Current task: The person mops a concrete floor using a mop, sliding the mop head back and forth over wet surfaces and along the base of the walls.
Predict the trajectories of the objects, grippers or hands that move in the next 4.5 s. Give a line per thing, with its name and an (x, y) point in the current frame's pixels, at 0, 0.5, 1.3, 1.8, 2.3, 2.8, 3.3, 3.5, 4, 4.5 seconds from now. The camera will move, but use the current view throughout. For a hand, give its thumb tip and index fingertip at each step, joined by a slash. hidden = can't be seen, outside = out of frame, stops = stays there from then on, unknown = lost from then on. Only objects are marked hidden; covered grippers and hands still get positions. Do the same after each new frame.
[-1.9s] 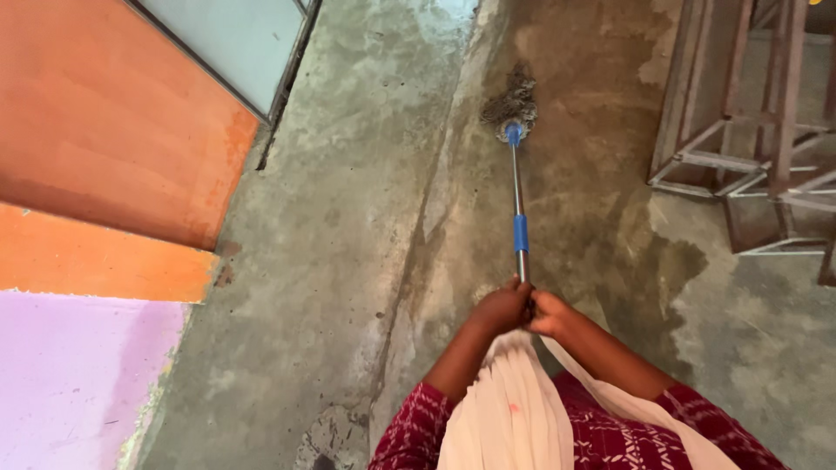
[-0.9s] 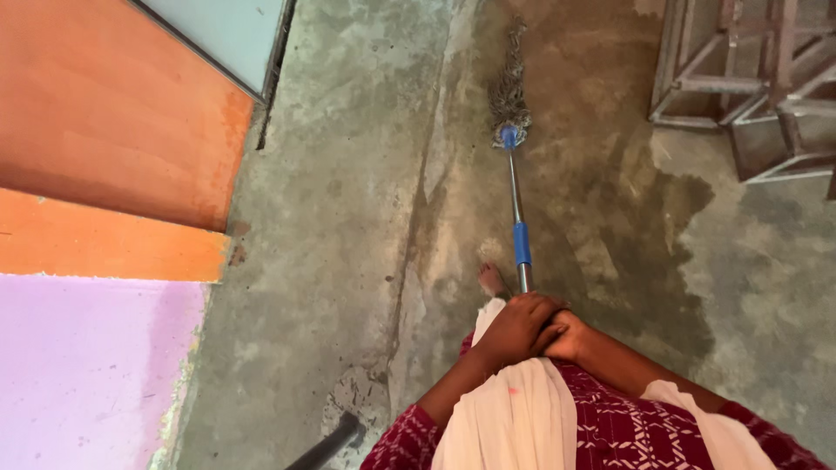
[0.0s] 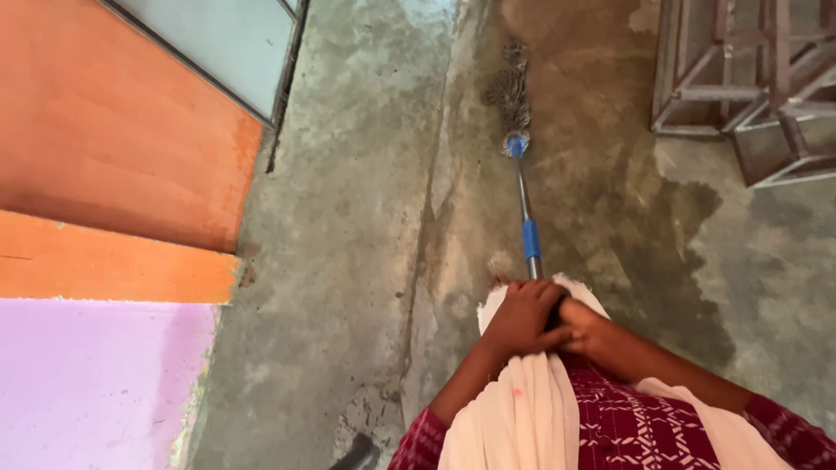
string mop with steel and blue handle: (525, 205) (521, 209) (526, 157) (519, 221) (513, 152) (514, 94) (521, 209) (521, 212) (513, 180) (519, 145)
left hand: (576, 334)/(563, 295) (564, 319)/(554, 300) (562, 253)/(554, 240) (565, 347)/(552, 314) (548, 250)/(542, 231) (536, 174)/(527, 163) (557, 347)/(546, 304) (556, 349)/(549, 312) (539, 295)/(540, 265) (552, 245)/(550, 223)
right hand: (555, 342)/(533, 306) (547, 312)/(541, 310) (534, 244)/(531, 250) (541, 320)/(534, 322) (522, 237)/(526, 240) (512, 157)/(511, 155) (540, 317)/(533, 315) (538, 320)/(534, 320) (529, 279)/(526, 278) (543, 228)/(539, 226)

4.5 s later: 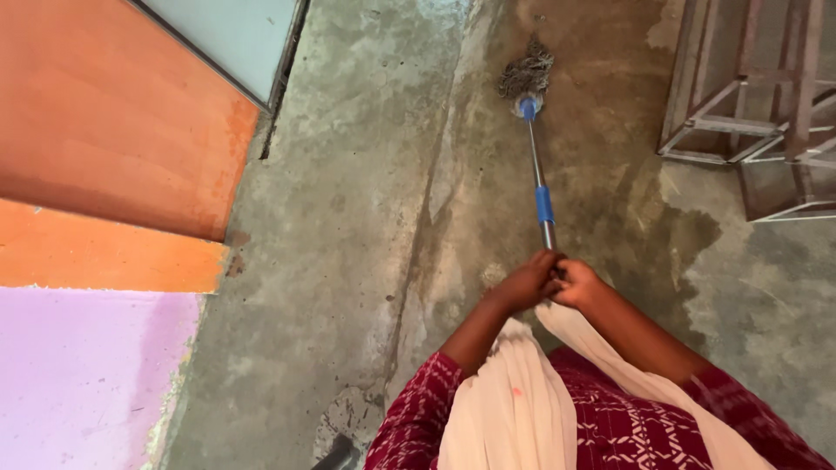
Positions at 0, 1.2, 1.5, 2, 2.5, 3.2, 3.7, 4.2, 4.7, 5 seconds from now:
string mop with steel and blue handle: (538, 172) (542, 166) (555, 120) (561, 245) (558, 228) (577, 132) (544, 247) (539, 230) (545, 102) (538, 115)
left hand: (564, 287)/(564, 262) (545, 273)/(547, 241) (549, 209)/(550, 187) (604, 396)/(599, 356) (581, 371)/(577, 326) (577, 233)/(579, 204) (560, 403)/(565, 360) (558, 376)/(561, 336) (558, 197)/(557, 181) (555, 208)/(556, 189)
right hand: (553, 259)/(549, 258) (538, 244)/(543, 242) (543, 165)/(545, 173) (603, 352)/(609, 362) (573, 323)/(576, 338) (568, 201)/(572, 209) (559, 342)/(554, 345) (551, 326)/(553, 336) (548, 175)/(549, 182) (550, 191)/(552, 199)

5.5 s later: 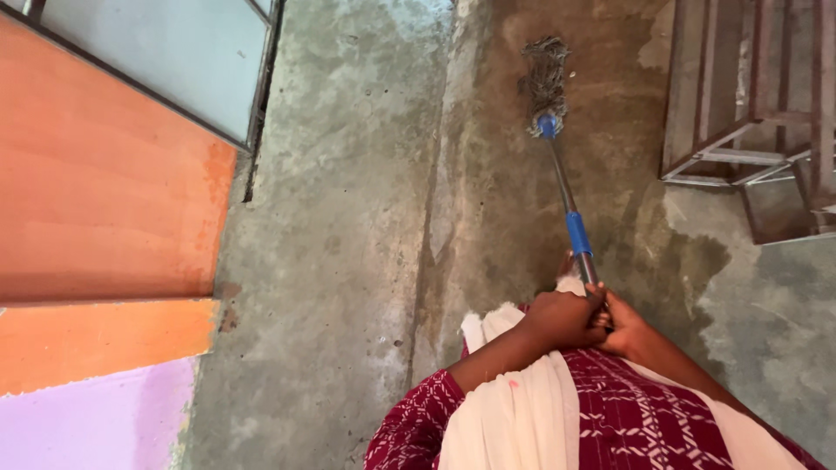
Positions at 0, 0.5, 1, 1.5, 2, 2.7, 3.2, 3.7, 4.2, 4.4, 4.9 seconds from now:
string mop with steel and blue handle: (567, 196) (554, 109) (543, 66) (536, 167) (521, 106) (535, 199) (554, 273) (576, 206) (604, 368) (601, 410) (587, 309)
left hand: (601, 329)/(603, 285) (580, 207)/(566, 189) (551, 166)/(539, 155) (562, 298)/(547, 266) (555, 205)/(539, 188) (542, 347)/(553, 307) (559, 428)/(585, 404) (577, 321)/(585, 300) outside outside (623, 466)/(634, 432)
right hand: (597, 286)/(600, 304) (562, 193)/(558, 202) (537, 149)/(532, 159) (551, 271)/(549, 282) (537, 189)/(539, 199) (541, 298)/(531, 311) (550, 369)/(543, 376) (566, 286)/(559, 287) outside outside (601, 390)/(587, 392)

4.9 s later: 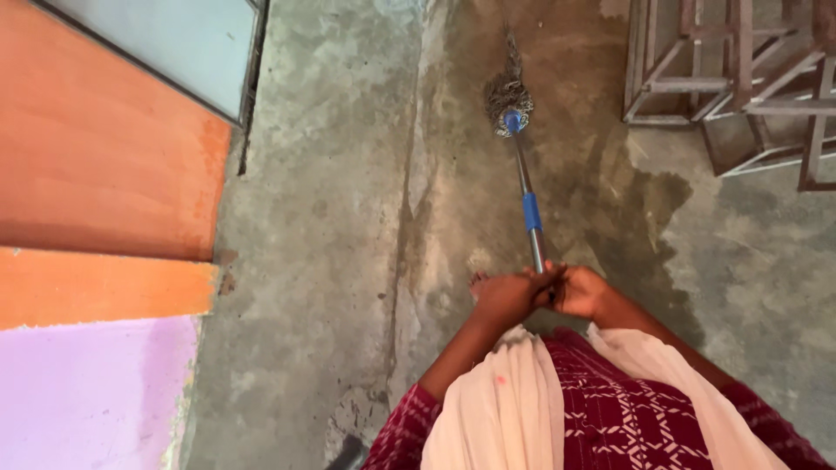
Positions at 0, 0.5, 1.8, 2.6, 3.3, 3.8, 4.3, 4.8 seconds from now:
string mop with steel and blue handle: (525, 180) (525, 162) (512, 146) (510, 225) (510, 131) (511, 187) (510, 216) (508, 126)
left hand: (551, 294)/(561, 266) (540, 275)/(553, 248) (532, 244)/(543, 217) (527, 362)/(544, 321) (518, 235)/(526, 205) (533, 312)/(543, 271) (521, 350)/(539, 307) (510, 218)/(521, 187)
right hand: (550, 263)/(538, 266) (543, 244)/(541, 243) (532, 218)/(524, 222) (528, 313)/(515, 326) (515, 204)/(509, 211) (535, 274)/(529, 273) (526, 308)/(518, 313) (514, 193)/(508, 197)

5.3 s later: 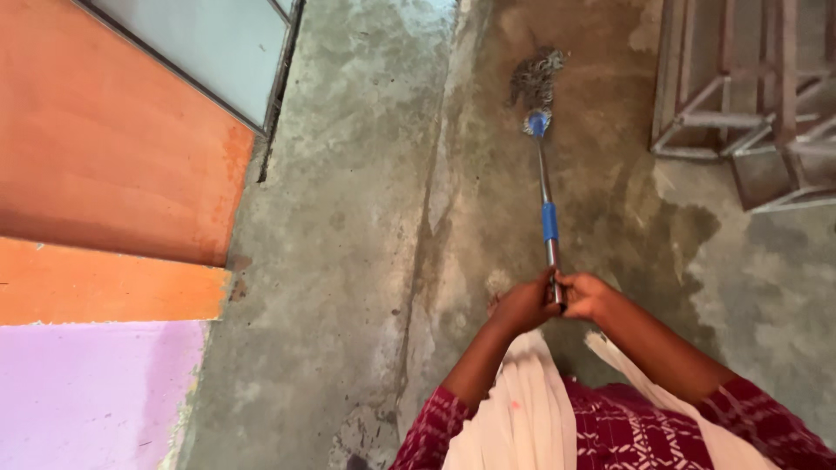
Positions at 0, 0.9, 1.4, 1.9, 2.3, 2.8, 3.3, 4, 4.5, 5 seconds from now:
string mop with steel and blue handle: (545, 187) (540, 218) (574, 128) (539, 238) (516, 281) (503, 236) (597, 208) (601, 256) (582, 263) (589, 181)
left hand: (556, 307)/(553, 262) (528, 359)/(535, 313) (566, 230)/(571, 210) (500, 381)/(517, 348) (435, 449)/(469, 409) (419, 369)/(443, 338) outside/(652, 429) (635, 453)/(629, 446) (611, 419)/(596, 418) (610, 287)/(598, 287)
right hand: (551, 271)/(544, 274) (534, 305)/(516, 317) (557, 197)/(545, 200) (509, 320)/(501, 339) (471, 349)/(470, 355) (460, 303)/(455, 308) (601, 263)/(558, 257) (588, 314)/(574, 314) (564, 311)/(550, 318) (579, 222)/(567, 234)

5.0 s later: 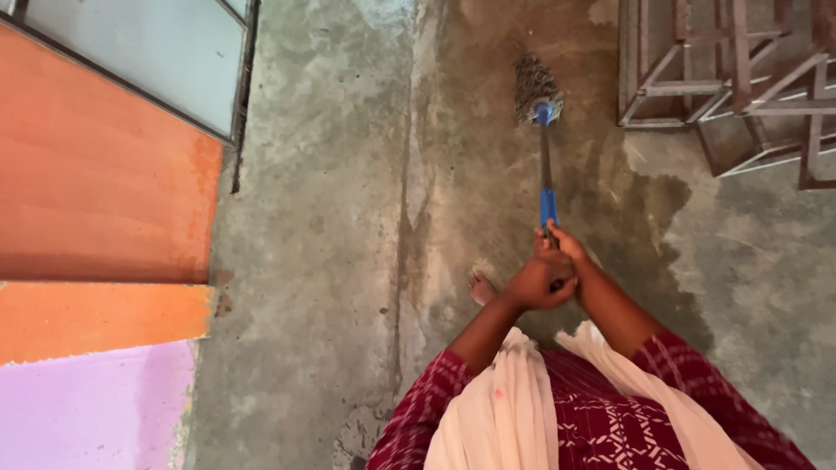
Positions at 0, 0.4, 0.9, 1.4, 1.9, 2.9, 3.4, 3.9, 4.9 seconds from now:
string mop with steel and blue handle: (546, 175) (550, 189) (528, 271) (531, 202) (550, 139) (581, 259) (552, 208) (525, 176) (567, 254)
left hand: (574, 283)/(563, 284) (589, 302)/(581, 305) (550, 427)/(543, 430) (549, 325)/(535, 328) (578, 251)/(562, 250) (610, 435)/(596, 420) (606, 389)/(606, 382) (525, 287)/(524, 277) (583, 432)/(597, 422)
right hand: (545, 214)/(534, 228) (552, 229)/(545, 243) (511, 327)/(524, 334) (516, 255)/(528, 268) (549, 185)/(542, 201) (570, 310)/(564, 319) (563, 282)/(575, 294) (500, 229)/(506, 241) (554, 316)/(567, 335)

